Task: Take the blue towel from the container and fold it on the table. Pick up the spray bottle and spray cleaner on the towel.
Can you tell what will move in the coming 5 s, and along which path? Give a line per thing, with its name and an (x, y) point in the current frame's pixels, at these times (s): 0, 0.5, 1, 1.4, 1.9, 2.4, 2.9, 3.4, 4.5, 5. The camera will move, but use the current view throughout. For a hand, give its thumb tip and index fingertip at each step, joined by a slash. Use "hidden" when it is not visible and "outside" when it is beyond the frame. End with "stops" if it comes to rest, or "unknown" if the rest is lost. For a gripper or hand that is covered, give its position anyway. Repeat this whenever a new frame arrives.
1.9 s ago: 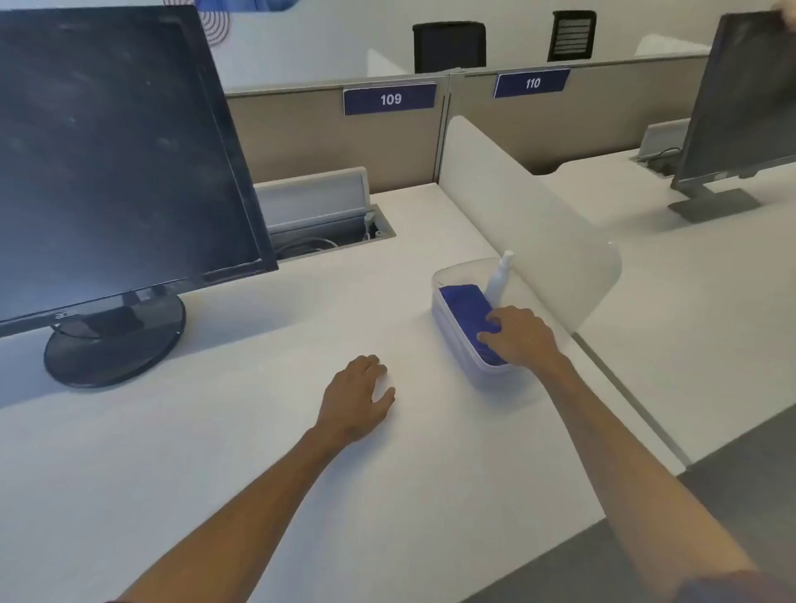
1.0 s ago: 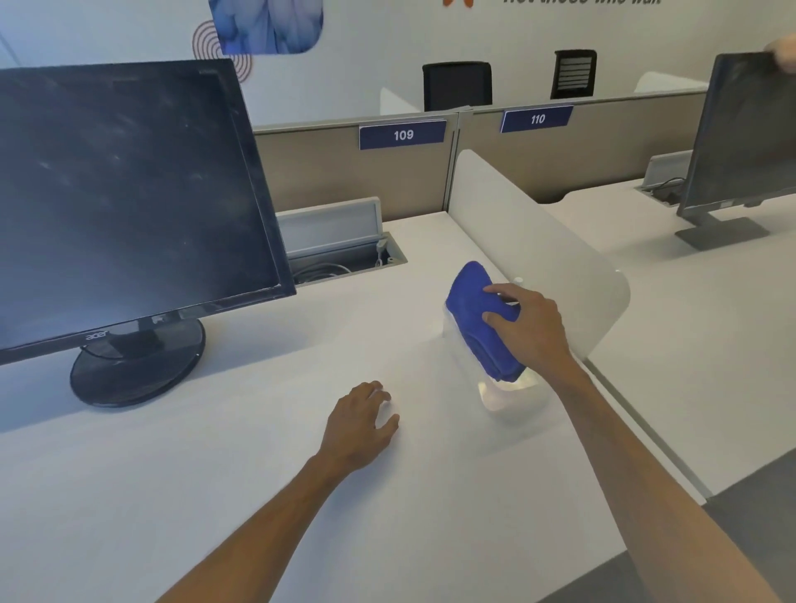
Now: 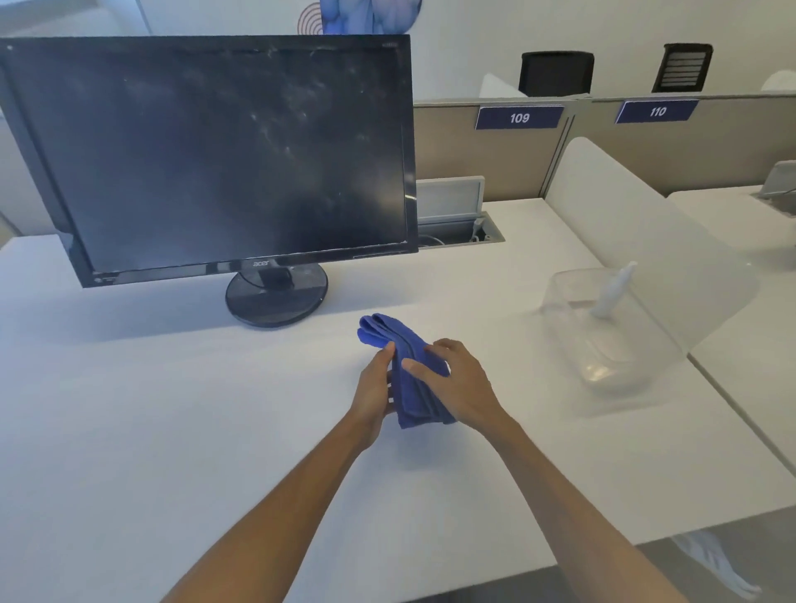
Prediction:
blue towel: (408, 369) (409, 380) (430, 382) stops
small white spray bottle: (613, 291) (613, 291) (613, 291) (613, 291) (613, 291) (621, 285) (606, 295) (595, 274) (472, 360) (475, 361)
left hand: (390, 348)/(410, 351) (390, 364)/(399, 359) (376, 379)/(373, 367) (385, 387)/(382, 357) (385, 389)/(377, 367) (362, 381)/(352, 360) (363, 376)/(352, 356) (363, 376)/(352, 355) (352, 403)/(341, 377) (353, 402)/(341, 376)
right hand: (408, 362)/(422, 352) (438, 367)/(428, 368) (477, 373)/(466, 362) (477, 374)/(483, 339) (474, 366)/(468, 347) (618, 274)/(639, 257) (629, 266)/(631, 269) (624, 248)/(615, 240) (470, 329)/(466, 323) (465, 329)/(461, 307)

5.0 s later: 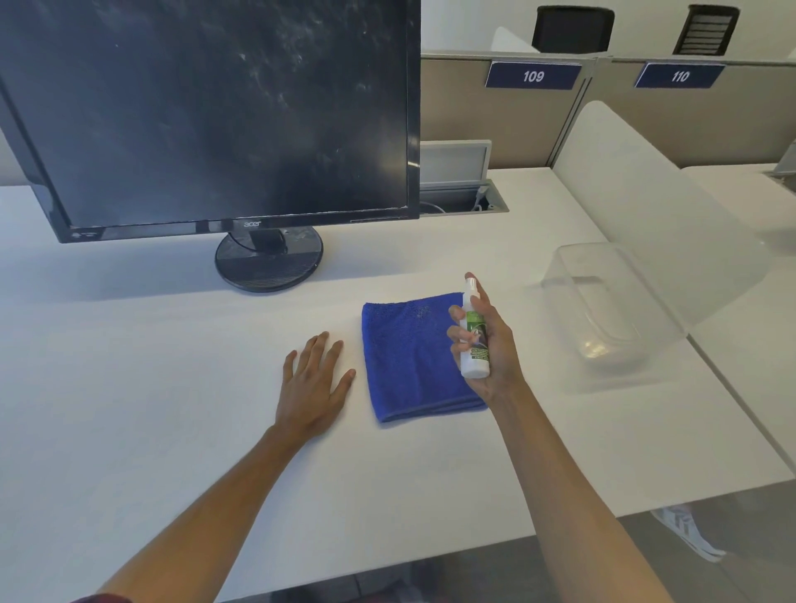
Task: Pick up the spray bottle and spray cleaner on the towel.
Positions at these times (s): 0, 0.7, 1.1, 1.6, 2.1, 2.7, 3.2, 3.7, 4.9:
small white spray bottle: (474, 333) (474, 317) (468, 325) (468, 323) (450, 316) (476, 342) (508, 306) (515, 270) (509, 276)
right hand: (467, 299)/(464, 277) (472, 318)/(464, 287) (466, 327)/(457, 304) (464, 323)/(458, 303) (445, 316)/(436, 296) (471, 345)/(464, 318) (502, 298)/(512, 278) (501, 265)/(524, 254) (461, 332)/(483, 336)

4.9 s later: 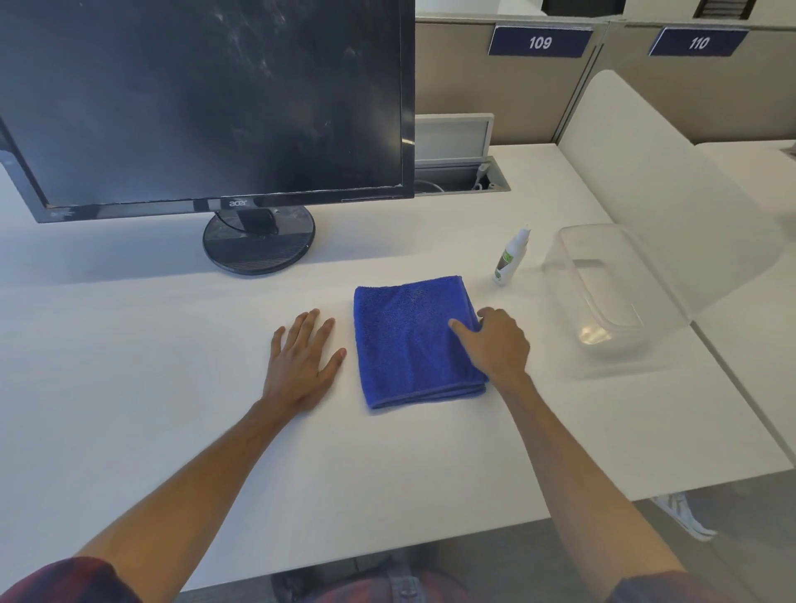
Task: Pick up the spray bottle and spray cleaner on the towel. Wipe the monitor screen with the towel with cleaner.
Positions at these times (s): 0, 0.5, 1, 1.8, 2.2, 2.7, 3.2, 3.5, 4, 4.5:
blue towel: (417, 342) (416, 344) (393, 314) (278, 210) (188, 50) (137, 62) (144, 62) (79, 9) (119, 120) outside
left hand: (337, 349)/(328, 322) (368, 346)/(360, 335) (349, 295)/(350, 297) (139, 205)/(136, 210) (25, 144)/outside outside outside outside outside outside
right hand: (456, 317)/(478, 321) (438, 326)/(444, 331) (411, 288)/(399, 284) (279, 186)/(273, 190) (151, 48)/(170, 55) (55, 67)/(110, 15) (103, 70)/(100, 6) (40, 8)/outside (100, 125)/(60, 84) outside

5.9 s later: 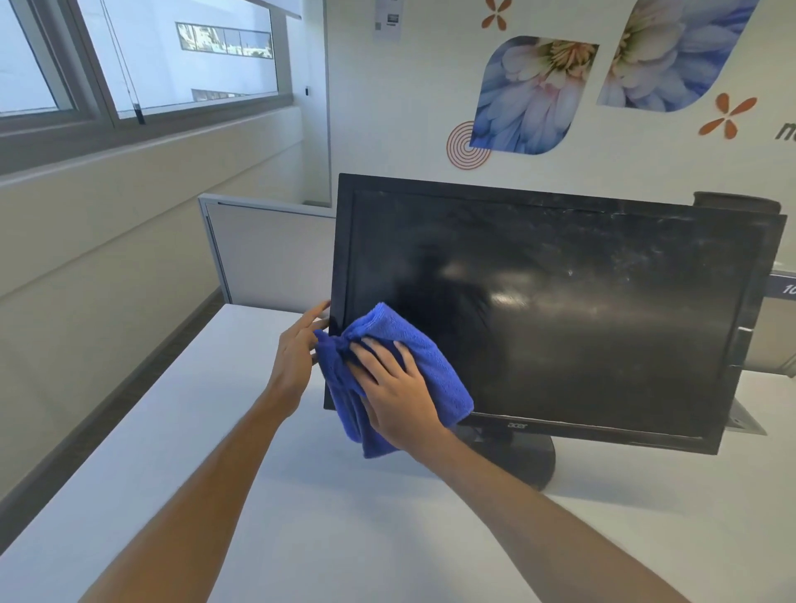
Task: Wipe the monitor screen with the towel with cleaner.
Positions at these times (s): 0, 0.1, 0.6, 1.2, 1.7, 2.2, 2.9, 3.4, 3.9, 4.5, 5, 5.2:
blue towel: (392, 378) (390, 392) (394, 388) (390, 236) (451, 249) (541, 259) (660, 271) (716, 283) (734, 263) (610, 249) (494, 226) (438, 220)
left hand: (313, 323)/(332, 303) (317, 319)/(335, 302) (328, 328)/(331, 298) (339, 322)/(331, 297) (342, 325)/(332, 297) (343, 329)/(328, 302) (340, 339)/(323, 313) (342, 336)/(329, 313) (343, 337)/(325, 312) (340, 336)/(323, 310) stops
right hand: (362, 389)/(351, 357) (359, 402)/(350, 371) (369, 391)/(359, 353) (366, 237)/(370, 193) (435, 245)/(440, 204) (531, 253)/(537, 213) (645, 266)/(659, 224) (713, 272)/(725, 234) (732, 244)/(754, 209) (585, 236)/(598, 196) (446, 229)/(440, 188) (411, 225)/(398, 183)

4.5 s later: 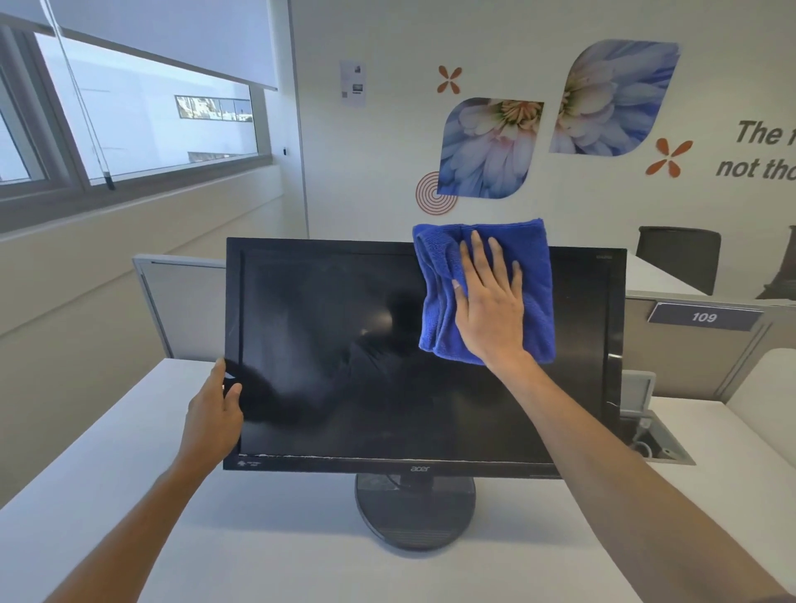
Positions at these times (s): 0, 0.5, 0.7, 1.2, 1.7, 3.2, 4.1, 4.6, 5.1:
blue towel: (485, 292) (379, 276) (325, 274) (277, 288) (279, 403) (275, 468) (307, 478) (351, 481) (411, 487)
left hand: (236, 389)/(223, 364) (233, 387)/(223, 363) (230, 390)/(226, 360) (205, 393)/(224, 364) (183, 378)/(207, 383) (234, 377)/(226, 344) (234, 380)/(224, 346) stops
right hand: (461, 282)/(470, 245) (333, 281)/(326, 244) (299, 279)/(285, 242) (246, 303)/(233, 268) (236, 419)/(227, 382) (257, 511)/(253, 458) (290, 491)/(288, 464) (334, 490)/(329, 464) (402, 500)/(394, 469)

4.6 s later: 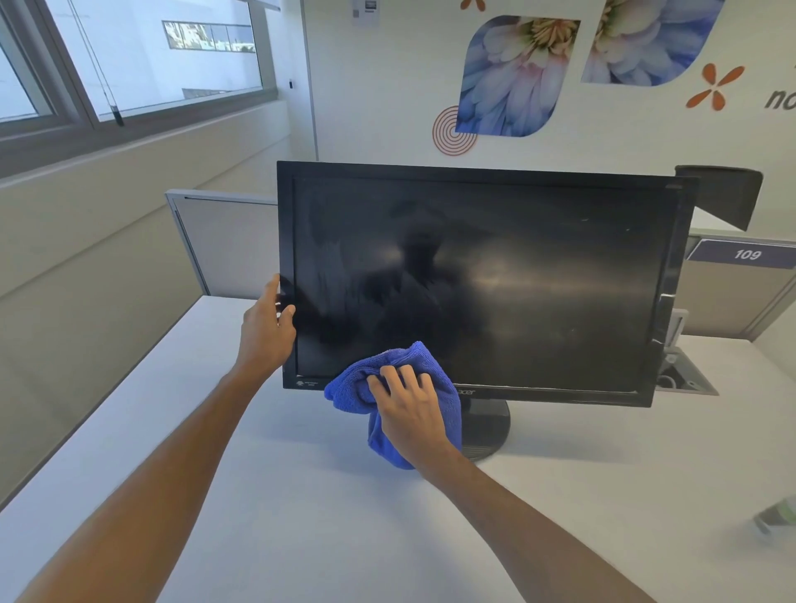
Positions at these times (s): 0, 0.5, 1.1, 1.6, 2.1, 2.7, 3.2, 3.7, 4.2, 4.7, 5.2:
blue towel: (400, 400) (455, 406) (442, 261) (342, 202) (345, 292) (360, 305) (354, 227) (389, 328) (423, 220) (432, 318) (473, 237)
left hand: (291, 309)/(279, 276) (293, 310)/(280, 275) (292, 309)/(280, 273) (285, 312)/(276, 273) (273, 322)/(285, 285) (279, 343)/(291, 274) (298, 332)/(296, 275) (318, 331)/(301, 282) (330, 329)/(308, 279) (333, 329)/(309, 279) (347, 323)/(321, 274)
right hand: (385, 407)/(380, 385) (447, 417)/(440, 390) (440, 252)/(435, 218) (314, 215)/(309, 187) (315, 318)/(307, 281) (337, 320)/(324, 285) (337, 228)/(334, 184) (374, 341)/(361, 303) (408, 217)/(401, 182) (412, 342)/(404, 294) (459, 242)/(456, 203)

